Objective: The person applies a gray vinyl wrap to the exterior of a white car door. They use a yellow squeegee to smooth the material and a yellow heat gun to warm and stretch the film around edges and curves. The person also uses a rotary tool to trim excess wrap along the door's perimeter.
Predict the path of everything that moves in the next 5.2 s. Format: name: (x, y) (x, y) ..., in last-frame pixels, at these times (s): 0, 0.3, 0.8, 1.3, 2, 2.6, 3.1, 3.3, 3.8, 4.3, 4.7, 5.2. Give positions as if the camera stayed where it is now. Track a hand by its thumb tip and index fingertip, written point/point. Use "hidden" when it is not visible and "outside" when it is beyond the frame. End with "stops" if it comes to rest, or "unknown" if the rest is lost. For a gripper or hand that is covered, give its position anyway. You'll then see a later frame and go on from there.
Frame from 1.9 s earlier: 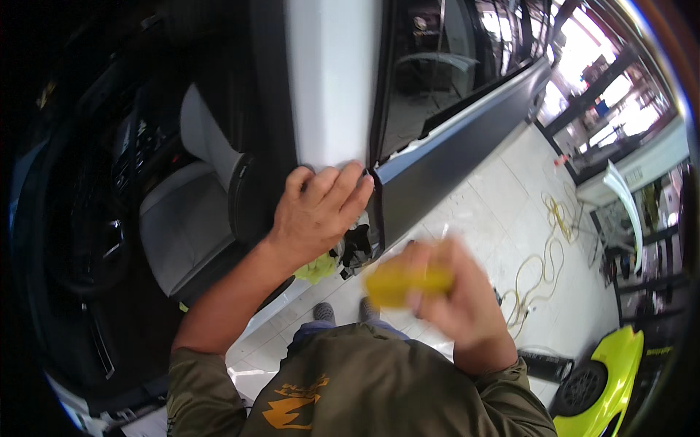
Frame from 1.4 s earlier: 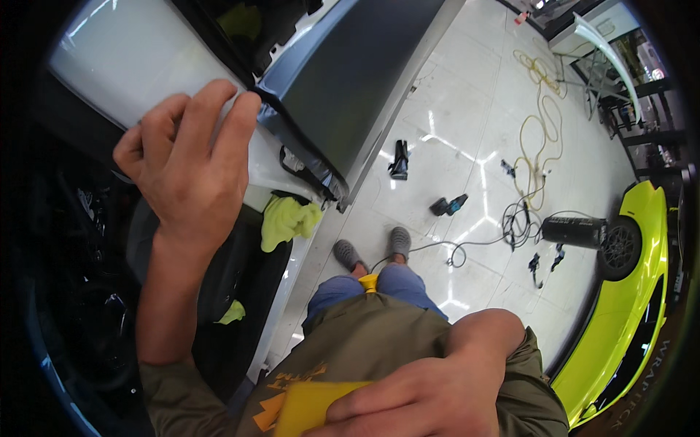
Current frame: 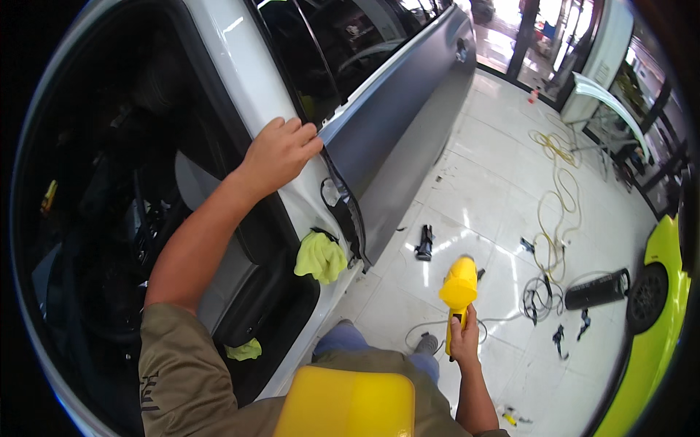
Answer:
yellow Stanley heat gun: (459, 293) (367, 308) (303, 299) (320, 306) (495, 100) (507, 113) (494, 111) (482, 116) (462, 93) (507, 86) (517, 215) (431, 305)
left hand: (304, 148)/(312, 145) (317, 141)/(326, 141) (329, 119)/(338, 115) (308, 131)/(313, 117) (319, 156)/(306, 138) (311, 155)/(300, 143) (301, 152)/(294, 148) (294, 160)/(291, 157) (320, 204)/(317, 202) (324, 162)/(323, 159) (333, 297)/(326, 297) (336, 390)/(326, 388)
right hand: (451, 321)/(463, 301) (366, 363)/(377, 330) (307, 360)/(313, 324) (324, 362)/(328, 332) (575, 140)/(531, 145) (567, 135)/(539, 138) (553, 138)/(524, 144) (542, 141)/(511, 147) (548, 112)/(508, 114) (583, 119)/(554, 125) (533, 242)/(521, 236) (431, 308)/(432, 309)

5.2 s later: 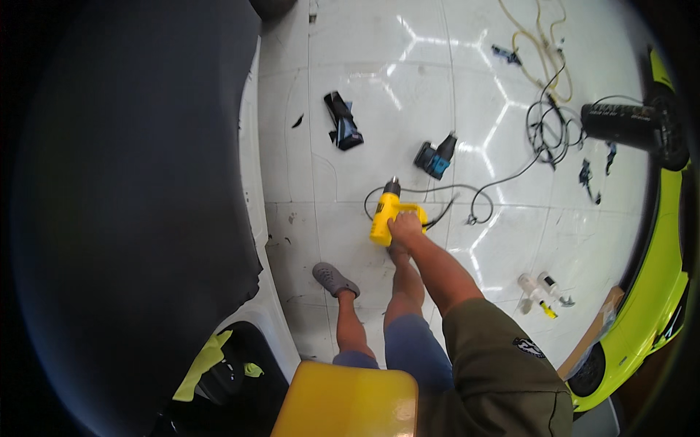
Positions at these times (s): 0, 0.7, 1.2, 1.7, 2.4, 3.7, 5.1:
left hand: (332, 394)/(324, 391) (174, 431)/(168, 422) unknown
right hand: (393, 226)/(396, 222) (361, 236)/(357, 215) unknown

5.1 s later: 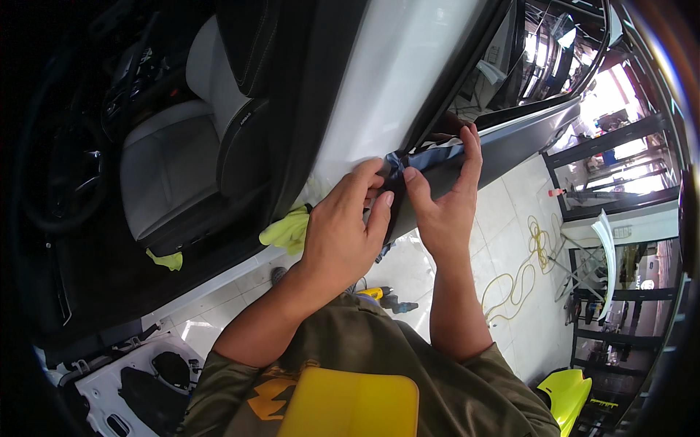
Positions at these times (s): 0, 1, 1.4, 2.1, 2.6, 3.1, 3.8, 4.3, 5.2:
yellow squeegee: (351, 405) (351, 405) (277, 403) (454, 210) (446, 215) (443, 202) (446, 194) (437, 196) (413, 175)
left hand: (384, 196)/(378, 163) (392, 215)/(385, 174) (383, 211)/(383, 180) (386, 216)/(394, 190) (385, 217)/(394, 191) (384, 220)/(388, 189) (400, 195)/(400, 183) (399, 194)/(395, 153) (383, 192)/(385, 165)
right hand: (415, 171)/(465, 129) (410, 156)/(464, 134) outside (426, 197)/(441, 198) (427, 194)/(441, 196) (416, 195)/(429, 199) (415, 197)/(432, 187) (419, 197)/(435, 187) (409, 190)/(429, 179)

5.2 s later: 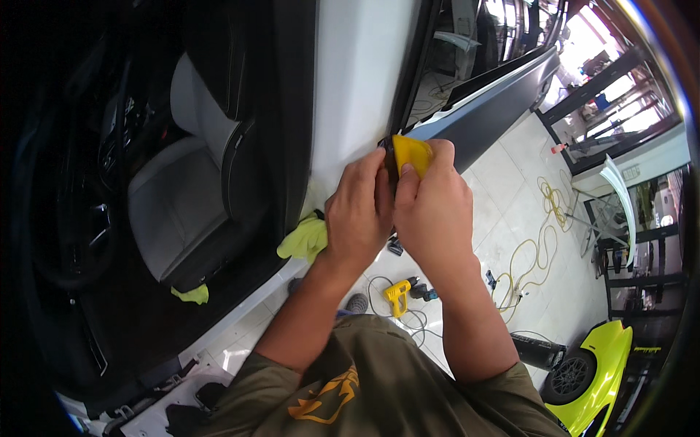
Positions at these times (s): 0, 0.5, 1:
left hand: (384, 177)/(379, 150) (383, 172)/(389, 161) (376, 169)/(381, 163)
right hand: (407, 169)/(424, 154) (413, 177)/(426, 166) (402, 183)/(417, 175)

